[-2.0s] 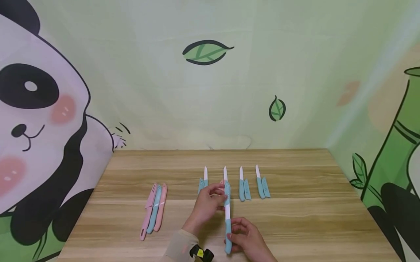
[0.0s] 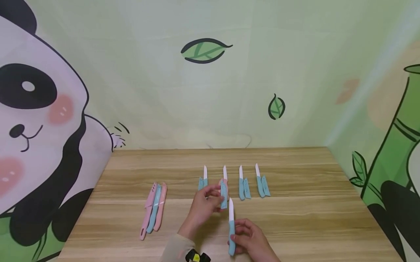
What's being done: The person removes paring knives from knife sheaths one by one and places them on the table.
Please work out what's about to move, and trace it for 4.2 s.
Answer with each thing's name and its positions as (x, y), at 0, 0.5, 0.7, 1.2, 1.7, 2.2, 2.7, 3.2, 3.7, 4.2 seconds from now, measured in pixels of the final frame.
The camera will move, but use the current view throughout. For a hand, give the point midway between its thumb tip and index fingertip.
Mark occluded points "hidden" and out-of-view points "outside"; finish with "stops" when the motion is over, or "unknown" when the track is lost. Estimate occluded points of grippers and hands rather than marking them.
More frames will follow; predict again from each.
blue paring knife: (232, 226) (232, 224) (232, 223) (234, 218) (238, 214) (240, 213) (248, 216) (263, 217) (270, 220) (271, 220)
blue knife sheath: (224, 194) (222, 200) (222, 202) (227, 209) (230, 214) (233, 218) (241, 221) (253, 223) (259, 224) (264, 225)
left hand: (220, 187) (219, 191) (219, 194) (222, 200) (226, 204) (228, 208) (236, 213) (246, 214) (252, 214) (255, 217)
right hand: (227, 222) (228, 219) (228, 218) (231, 213) (233, 209) (236, 209) (245, 211) (259, 212) (265, 214) (266, 214)

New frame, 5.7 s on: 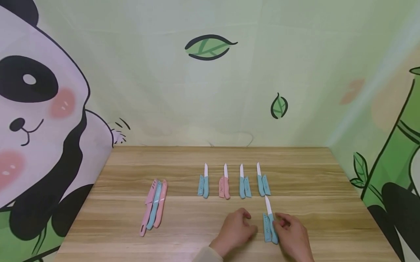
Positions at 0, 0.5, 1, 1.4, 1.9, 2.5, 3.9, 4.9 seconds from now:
pink paring knife: (161, 208) (161, 208) (161, 208) (161, 208) (161, 208) (161, 208) (164, 213) (174, 216)
pink knife sheath: (164, 190) (164, 190) (164, 190) (164, 190) (164, 190) (164, 190) (165, 194) (171, 196)
left hand: (248, 216) (229, 213) (212, 214) (200, 213) (173, 207) (167, 206) (162, 204) (174, 211)
right hand: (268, 210) (249, 209) (224, 211) (210, 210) (191, 211) (174, 208) (172, 210) (177, 213)

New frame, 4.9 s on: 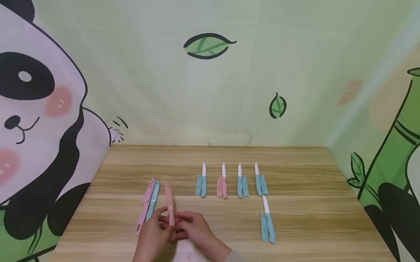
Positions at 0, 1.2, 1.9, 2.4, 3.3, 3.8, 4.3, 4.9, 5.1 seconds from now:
pink paring knife: (171, 215) (193, 219) (207, 219) (216, 221) (224, 221) stops
pink knife sheath: (169, 195) (193, 198) (207, 199) (216, 200) (224, 201) stops
left hand: (172, 210) (193, 216) (205, 215) (214, 217) (221, 217) (222, 218) (221, 218) (218, 202) (218, 197)
right hand: (175, 213) (193, 214) (205, 213) (212, 215) (220, 216) stops

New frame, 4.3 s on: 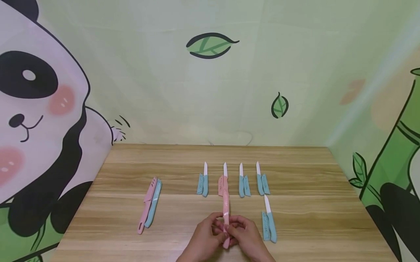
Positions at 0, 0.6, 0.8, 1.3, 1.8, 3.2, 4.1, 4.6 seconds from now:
pink paring knife: (226, 220) (226, 221) (225, 222) (225, 223) (226, 223) (224, 226) (223, 230) (222, 235)
left hand: (223, 217) (220, 201) (219, 197) (220, 197) (220, 197) (219, 195) stops
right hand: (221, 216) (221, 216) (220, 216) (220, 217) (221, 217) (219, 221) (218, 225) (217, 229)

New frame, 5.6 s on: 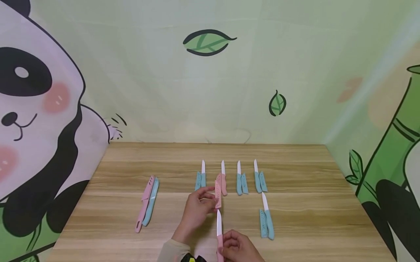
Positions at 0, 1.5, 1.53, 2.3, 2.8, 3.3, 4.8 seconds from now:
pink paring knife: (220, 239) (217, 241) (217, 241) (227, 234) (235, 228) (241, 225) (245, 220)
pink knife sheath: (218, 195) (216, 196) (216, 196) (218, 205) (226, 219) (231, 227) (240, 223)
left hand: (213, 189) (212, 189) (212, 189) (214, 199) (221, 210) (227, 217) (234, 220)
right hand: (215, 236) (214, 239) (214, 239) (222, 231) (229, 222) (235, 221) (240, 216)

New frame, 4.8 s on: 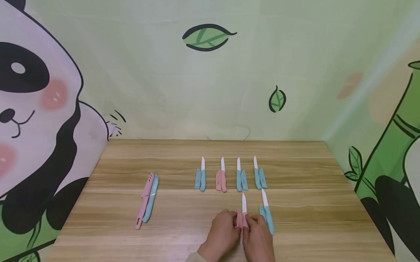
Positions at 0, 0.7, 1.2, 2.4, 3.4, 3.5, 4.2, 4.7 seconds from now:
left hand: (234, 217) (237, 216) (232, 219) (181, 202) (163, 203) (162, 203) (158, 201) (156, 201)
right hand: (240, 213) (242, 213) (237, 211) (199, 214) (171, 208) (170, 209) (167, 211) (167, 212)

